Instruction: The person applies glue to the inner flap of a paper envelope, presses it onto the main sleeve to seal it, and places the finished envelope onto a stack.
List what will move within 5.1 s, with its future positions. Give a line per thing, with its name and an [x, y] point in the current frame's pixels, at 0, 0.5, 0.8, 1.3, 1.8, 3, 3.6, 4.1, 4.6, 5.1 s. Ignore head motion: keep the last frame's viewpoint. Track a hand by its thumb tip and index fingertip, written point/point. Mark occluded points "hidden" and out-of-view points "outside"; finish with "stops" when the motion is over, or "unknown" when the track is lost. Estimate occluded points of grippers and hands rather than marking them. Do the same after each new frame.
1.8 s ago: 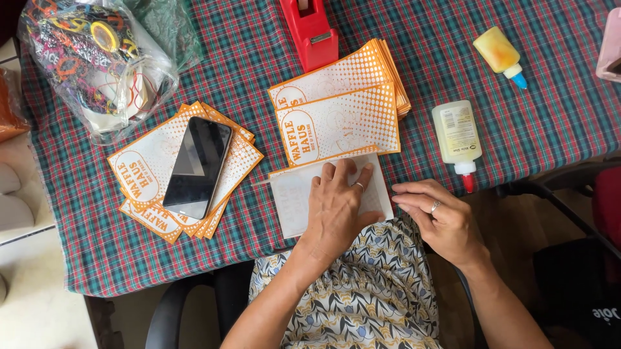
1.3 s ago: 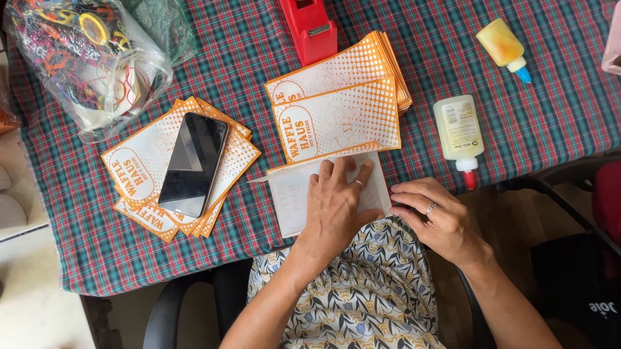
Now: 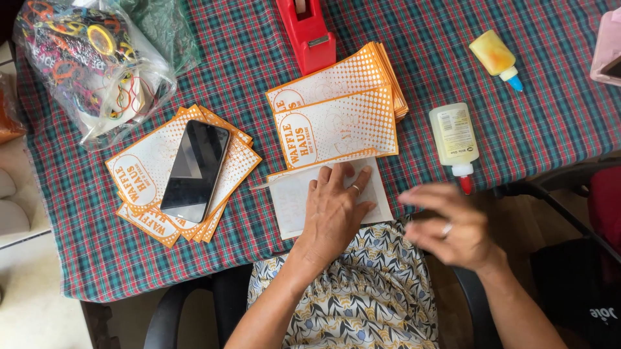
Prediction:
large glue bottle with red tip: [454, 138] [471, 140] [491, 159] [426, 159] [422, 149] [422, 145] [425, 144] [450, 193] [445, 192] [400, 207]
orange and white Waffle Haus envelope: [329, 197] [326, 178] [323, 175] [325, 184] [323, 182] [322, 179] [325, 181] [325, 188] [322, 182] [322, 177]
left hand: [370, 207]/[369, 170] [364, 203]/[352, 156] [360, 199]/[352, 155] [367, 200]/[356, 153] [367, 201]/[355, 153] [366, 202]/[355, 155] [372, 215]/[356, 155] [381, 232]/[356, 150] [371, 211]/[357, 153] [337, 208]/[353, 180]
right hand: [404, 231]/[405, 231] [464, 162]/[472, 138] [467, 167]/[494, 147] [405, 170]/[428, 147] [405, 158]/[425, 136] [400, 156]/[429, 133] [405, 153]/[428, 130] [436, 206]/[450, 191] [432, 204]/[449, 196] [389, 219]/[405, 202]

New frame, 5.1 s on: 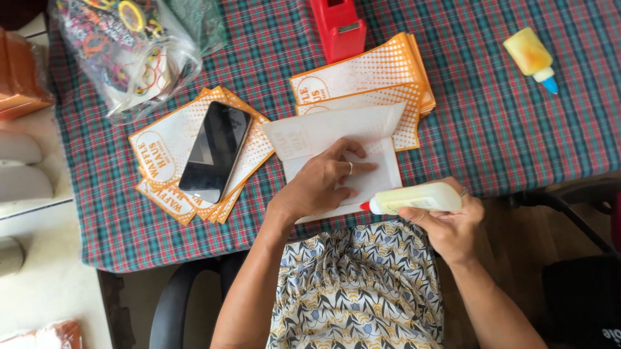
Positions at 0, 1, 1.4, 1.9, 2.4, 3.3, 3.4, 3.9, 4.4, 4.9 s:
large glue bottle with red tip: [415, 200] [487, 146] [479, 143] stops
orange and white Waffle Haus envelope: [339, 163] [346, 182] [346, 182] [344, 180] [344, 180] [345, 178] [344, 178] [345, 179] stops
left hand: [351, 196]/[369, 169] [400, 246]/[398, 245] [340, 237]/[342, 231] [312, 224]/[324, 214] [315, 221]/[321, 207] [296, 219]/[310, 200] [311, 221]/[313, 203] [314, 217]/[313, 205] [315, 218]/[313, 203] [358, 183]/[356, 147]
right hand: [402, 212]/[420, 195] [492, 139]/[506, 125] [485, 134]/[514, 114] [407, 208]/[398, 200] [403, 206]/[396, 194] [405, 204]/[395, 194] [405, 204]/[396, 193] [405, 204]/[394, 188] [400, 204]/[391, 160] [401, 204]/[390, 150]

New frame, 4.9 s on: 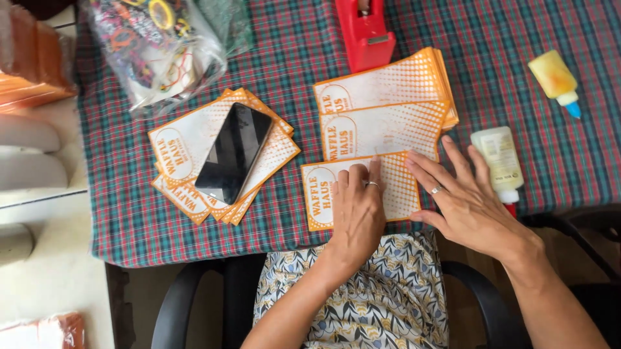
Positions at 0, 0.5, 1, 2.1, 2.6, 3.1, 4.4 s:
orange and white Waffle Haus envelope: [361, 191] [363, 191] [335, 225] [240, 165] stops
orange and white Waffle Haus envelope: [383, 135] [383, 135] [383, 135] [370, 172] [369, 154] [369, 161] [365, 181]
black smartphone: [234, 153] [234, 153] [214, 139] [240, 148] stops
left hand: [371, 193]/[373, 157] [269, 177]/[264, 164] [230, 157]/[179, 127] [325, 182]/[307, 159] [372, 198]/[371, 177] [367, 193]/[363, 194] [335, 199]/[356, 181]
right hand: [415, 217]/[408, 162] [413, 219]/[409, 159] [384, 223]/[351, 224] [374, 227]/[377, 196] [436, 171]/[436, 138] [447, 172]/[442, 151] [437, 196]/[419, 162]

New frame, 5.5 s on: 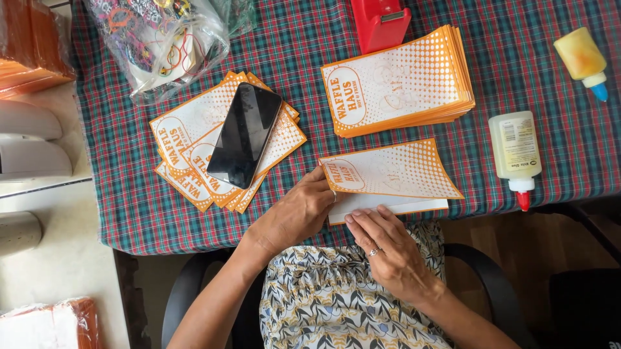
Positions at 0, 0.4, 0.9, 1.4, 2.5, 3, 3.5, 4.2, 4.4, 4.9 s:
left hand: [338, 195]/[324, 212] [343, 209]/[355, 201] [342, 212]/[356, 204] [343, 215]/[357, 206] [343, 218]/[354, 202] [342, 220]/[354, 201] [335, 213]/[365, 219] stops
right hand: [370, 231]/[350, 220] [369, 229]/[342, 221] [366, 230]/[341, 222] [363, 232]/[341, 222] [366, 231]/[366, 214] [383, 229]/[373, 217] [390, 230]/[372, 219] [407, 226]/[400, 213] [412, 228]/[407, 214] [413, 227]/[406, 217]

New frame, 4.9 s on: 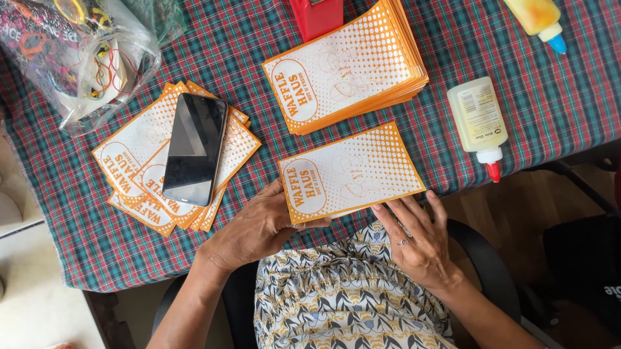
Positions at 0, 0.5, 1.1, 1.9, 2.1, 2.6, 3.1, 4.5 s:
large glue bottle with red tip: [477, 118] [477, 118] [477, 118] [477, 118] [477, 118] [477, 118] [477, 118] [498, 133]
orange and white Waffle Haus envelope: [349, 174] [349, 175] [350, 175] [350, 174] [350, 174] [351, 175] [352, 176] [337, 161]
left hand: [301, 218]/[334, 219] [307, 219]/[334, 216] [311, 225]/[332, 209] [312, 225]/[324, 203] [298, 211]/[317, 203] [307, 215]/[319, 206] [318, 224]/[311, 179] [378, 173]/[370, 135]
right hand: [389, 217]/[378, 208] [394, 215]/[385, 206] [383, 212]/[356, 214] [381, 231]/[349, 216] [370, 226]/[338, 219] [337, 232]/[296, 231] [397, 226]/[405, 199] [489, 151]/[522, 125]

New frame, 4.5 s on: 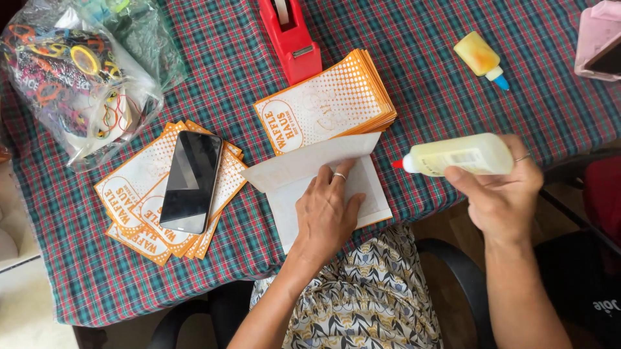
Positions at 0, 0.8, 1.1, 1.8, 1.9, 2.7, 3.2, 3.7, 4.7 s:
large glue bottle with red tip: [458, 156] [418, 143] [429, 170] [464, 195] [469, 186] [428, 172] [424, 161] [441, 190] [342, 227]
orange and white Waffle Haus envelope: [322, 186] [323, 185] [316, 177] [318, 178] [318, 177] [317, 177] [317, 177] [316, 175] [313, 172]
left hand: [360, 195]/[350, 161] [365, 195]/[351, 161] [365, 195]/[350, 163] [365, 196]/[351, 164] [365, 194]/[351, 163] [364, 199]/[350, 164] [365, 199]/[349, 163] [364, 196]/[347, 163] [335, 163]/[339, 193]
right hand: [451, 171]/[476, 149] [410, 153]/[430, 135] [423, 180]/[437, 163] [435, 194]/[438, 180] [462, 193]/[498, 185] [421, 180]/[442, 167] [417, 172]/[436, 155] [436, 207]/[450, 183] [340, 239]/[347, 224]

